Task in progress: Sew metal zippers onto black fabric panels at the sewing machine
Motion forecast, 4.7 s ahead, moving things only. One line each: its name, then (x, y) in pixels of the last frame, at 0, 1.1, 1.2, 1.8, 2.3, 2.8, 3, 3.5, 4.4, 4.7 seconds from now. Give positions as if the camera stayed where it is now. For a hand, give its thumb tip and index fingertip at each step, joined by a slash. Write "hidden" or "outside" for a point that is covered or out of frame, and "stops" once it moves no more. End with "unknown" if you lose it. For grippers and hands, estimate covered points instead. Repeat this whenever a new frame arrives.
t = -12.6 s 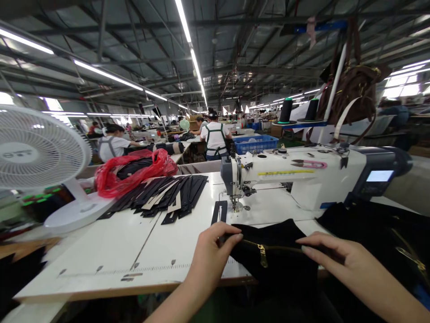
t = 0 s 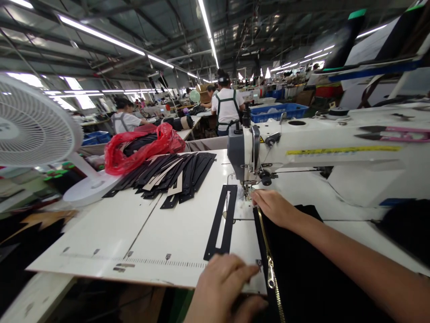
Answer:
black fabric panel with metal zipper: (302, 269) (304, 267) (304, 259) (301, 241) (296, 228) (293, 241) (293, 236) (297, 231) (300, 230) (293, 223)
black slotted zipper frame strip: (222, 222) (222, 222) (222, 222) (226, 226) (228, 237) (223, 247) (247, 246) (251, 242) (252, 238) (254, 234)
left hand: (268, 302)/(262, 270) (276, 284)/(268, 209) (276, 286)/(267, 209) (223, 289)/(226, 229) (221, 262)/(226, 241) (215, 224)/(231, 215) (235, 222)/(245, 210) (246, 225)/(254, 219) (248, 225)/(254, 222) (250, 219)/(252, 217)
right hand: (252, 192)/(256, 204) (282, 216)/(276, 204) (273, 229)/(266, 209) (266, 258)/(266, 209) (274, 235)/(267, 206) (268, 227)/(258, 211) (265, 229)/(252, 214) (268, 234)/(250, 212) (268, 235)/(250, 215) (269, 232)/(252, 209)

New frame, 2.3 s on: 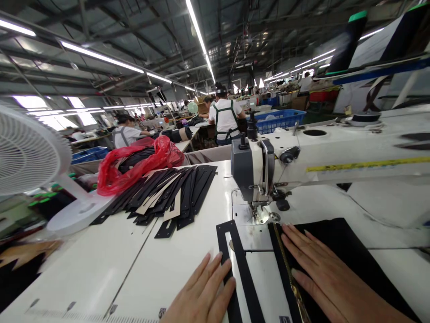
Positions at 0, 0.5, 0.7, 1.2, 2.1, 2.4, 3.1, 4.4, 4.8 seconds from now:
black fabric panel with metal zipper: (329, 269) (325, 285) (324, 277) (327, 269) (332, 269) (321, 258) (304, 228) (303, 231) (306, 237)
black slotted zipper frame strip: (237, 274) (232, 295) (264, 292) (272, 282) (273, 276) (271, 269) (269, 245) (268, 251) (268, 253)
left hand: (232, 319)/(236, 285) (220, 263)/(240, 249) (247, 262)/(257, 242) (261, 262)/(269, 251) (263, 262)/(269, 256) (264, 254)/(266, 248) (259, 230)/(263, 228) (261, 232)/(262, 232) (259, 239)/(266, 236)
right hand: (297, 276)/(285, 237) (287, 263)/(272, 239) (285, 266)/(266, 244) (289, 272)/(264, 242) (289, 274)/(264, 246) (290, 269)/(266, 240) (281, 242)/(267, 226) (281, 242)/(262, 219) (290, 258)/(267, 230)

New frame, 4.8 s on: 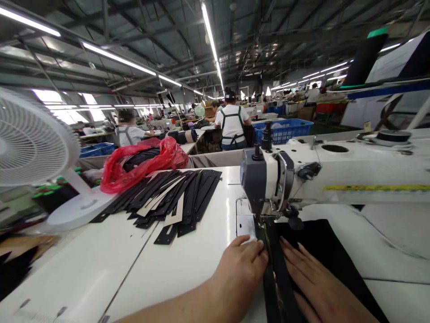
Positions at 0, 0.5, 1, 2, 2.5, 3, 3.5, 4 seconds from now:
black fabric panel with metal zipper: (319, 260) (317, 251) (314, 240) (311, 238) (309, 243) (313, 242) (310, 231) (311, 228)
black slotted zipper frame strip: (275, 274) (276, 268) (272, 249) (273, 238) (274, 244) (271, 243) (270, 233) (269, 232)
left hand: (265, 256)/(272, 253) (266, 250)/(269, 251) (262, 246)/(268, 242) (261, 251)/(269, 246) (263, 252)/(272, 245) (268, 260)/(270, 259) (266, 242)/(267, 245) (265, 246)/(267, 245)
right hand: (299, 282)/(276, 248) (294, 272)/(272, 242) (291, 252)/(268, 226) (278, 232)/(270, 237) unknown

